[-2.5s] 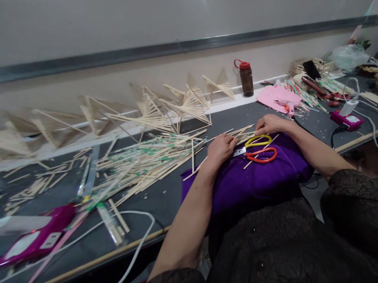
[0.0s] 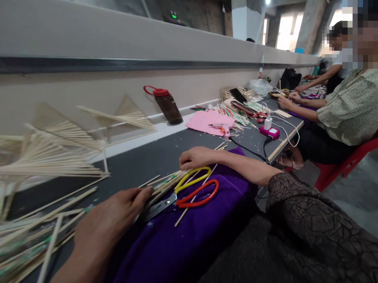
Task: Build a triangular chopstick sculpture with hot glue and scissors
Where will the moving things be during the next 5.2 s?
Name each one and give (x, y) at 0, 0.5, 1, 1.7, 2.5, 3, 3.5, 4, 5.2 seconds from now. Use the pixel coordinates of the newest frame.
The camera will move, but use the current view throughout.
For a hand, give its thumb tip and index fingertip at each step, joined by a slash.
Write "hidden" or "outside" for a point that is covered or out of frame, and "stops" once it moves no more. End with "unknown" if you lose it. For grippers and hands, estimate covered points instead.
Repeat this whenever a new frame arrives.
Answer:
short wooden chopstick piece: hidden hidden hidden (177, 153) (170, 158) (152, 180) (143, 199) (130, 209) (153, 208)
short wooden chopstick piece: hidden hidden hidden hidden (116, 192) (137, 198) (129, 197) (125, 205) (128, 188)
left hand: (148, 188)/(146, 197) (139, 197)/(141, 201) (146, 199)/(147, 204) (129, 194)/(134, 197) (68, 190)/(86, 195) (136, 180)/(145, 188) (137, 181)/(143, 186) (139, 191)/(139, 193) (141, 177)/(146, 175)
right hand: (181, 168)/(183, 170) (188, 170)/(192, 171) (183, 177)/(179, 177) (187, 156)/(186, 157) (176, 161)/(178, 163) (151, 181)/(145, 183) (136, 216)/(137, 218) (140, 198)/(130, 204) (136, 195)/(142, 193)

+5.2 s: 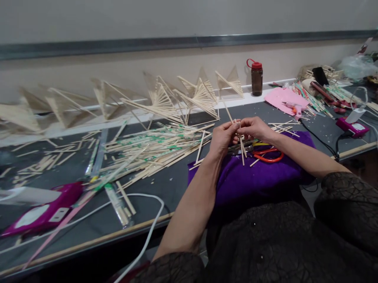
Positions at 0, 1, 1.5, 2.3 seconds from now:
short wooden chopstick piece: (242, 145) (256, 121) (247, 129) (248, 131)
short wooden chopstick piece: (234, 126) (255, 127) (246, 140) (247, 143)
left hand: (243, 122)/(241, 122) (229, 135)/(226, 137) (254, 135)/(251, 141) (254, 140)/(254, 143)
right hand: (237, 132)/(239, 132) (255, 111)/(260, 114) (244, 123)/(247, 125) (248, 118)/(251, 124)

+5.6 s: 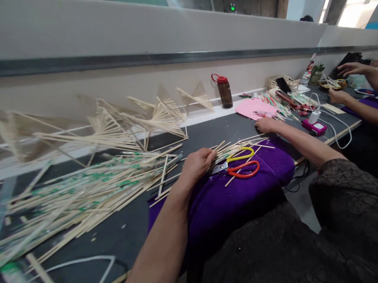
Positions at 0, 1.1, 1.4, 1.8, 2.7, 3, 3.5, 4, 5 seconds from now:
short wooden chopstick piece: hidden hidden (240, 132) (218, 129) (185, 144) (169, 144) (185, 146) (188, 145) (216, 181)
short wooden chopstick piece: (216, 149) (209, 150) (206, 147) (194, 141) (168, 150) (157, 154) (176, 150) (184, 151) (209, 186)
left hand: (215, 153)/(216, 155) (211, 152)/(212, 158) (207, 149)/(209, 152) (205, 142)/(207, 144) (168, 135)/(173, 137) (146, 142)/(149, 140) (178, 137)/(181, 137) (195, 136)/(197, 137) (208, 187)/(216, 183)
right hand: (256, 129)/(255, 130) (253, 145)/(251, 145) (247, 135)/(248, 134) (224, 135)/(221, 132) (207, 150)/(213, 155) (220, 154)/(221, 156) (208, 155)/(213, 159) (203, 154)/(211, 159) (227, 150)/(227, 153)

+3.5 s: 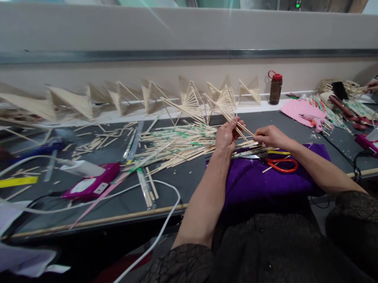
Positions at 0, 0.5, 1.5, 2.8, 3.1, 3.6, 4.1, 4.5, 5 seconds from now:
short wooden chopstick piece: (242, 127) (245, 126) (258, 163) (252, 171) (252, 171) (247, 171) stops
short wooden chopstick piece: (236, 128) (242, 130) (254, 164) (249, 174) (248, 174) (244, 173) stops
short wooden chopstick piece: hidden hidden hidden hidden (246, 137) (248, 129) (250, 130) (248, 132) (250, 118)
short wooden chopstick piece: hidden hidden hidden hidden hidden hidden (245, 128) (244, 131) (248, 120)
left hand: (236, 118)/(238, 119) (249, 121)/(250, 123) (250, 165)/(256, 165) (248, 174)/(247, 167) (248, 174)/(247, 169) (242, 168)/(245, 163) (254, 126)/(252, 127) (250, 126)/(247, 128) (253, 121)/(253, 121)
right hand: (254, 139)/(257, 144) (251, 137)/(255, 143) (269, 140)/(267, 143) (265, 141)/(263, 142) (265, 143)/(264, 143) (264, 136)/(264, 140) (255, 136)/(255, 141) (253, 140)/(253, 145) (263, 125)/(264, 127)

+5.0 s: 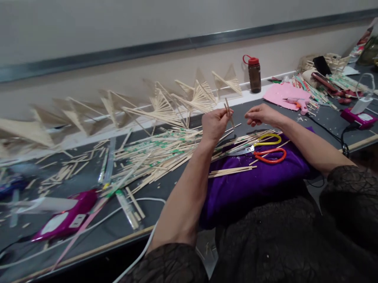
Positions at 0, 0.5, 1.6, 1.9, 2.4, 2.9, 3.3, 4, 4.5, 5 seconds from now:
short wooden chopstick piece: (229, 112) (235, 122) (243, 128) (248, 117) (236, 115) (228, 110) (222, 114) (217, 81) (215, 90) (215, 93)
short wooden chopstick piece: (227, 115) (232, 123) (239, 130) (240, 148) hidden hidden hidden hidden hidden hidden
left hand: (232, 115)/(233, 115) (242, 125)/(240, 129) (246, 128)/(244, 134) (241, 155)/(241, 152) (227, 137)/(229, 135) (226, 131)/(227, 132) (223, 132)/(224, 135) (223, 136)/(228, 137) stops
right hand: (244, 117)/(246, 119) (236, 116)/(236, 117) (235, 117)/(237, 119) (248, 107)/(250, 105) (237, 100)/(242, 103) (223, 100)/(227, 106) (221, 116)/(219, 119) (217, 81)/(217, 84) (215, 87)/(213, 90) (216, 89)/(216, 93)

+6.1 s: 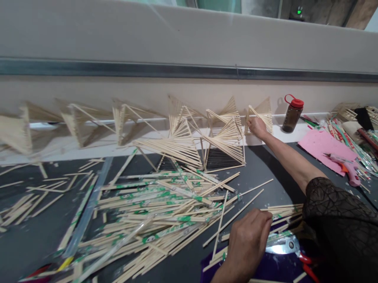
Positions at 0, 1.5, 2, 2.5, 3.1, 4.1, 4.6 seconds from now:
short wooden chopstick piece: (247, 124) (229, 207) (243, 205) (253, 210) (258, 211) (267, 217) (260, 211)
short wooden chopstick piece: hidden (254, 191) (269, 193) (271, 201) hidden hidden (289, 190)
left hand: (267, 220)/(273, 221) (220, 194)/(220, 187) (251, 200)/(244, 190) (263, 208)/(255, 193) (270, 211)/(260, 196) (279, 215)/(268, 200) (271, 211)/(261, 196)
right hand: (249, 123)/(249, 126) (273, 187)/(268, 185) (283, 198)/(276, 193) (288, 204)/(279, 200) (290, 201)/(281, 198) (292, 195)/(283, 192) (293, 200)/(291, 195)

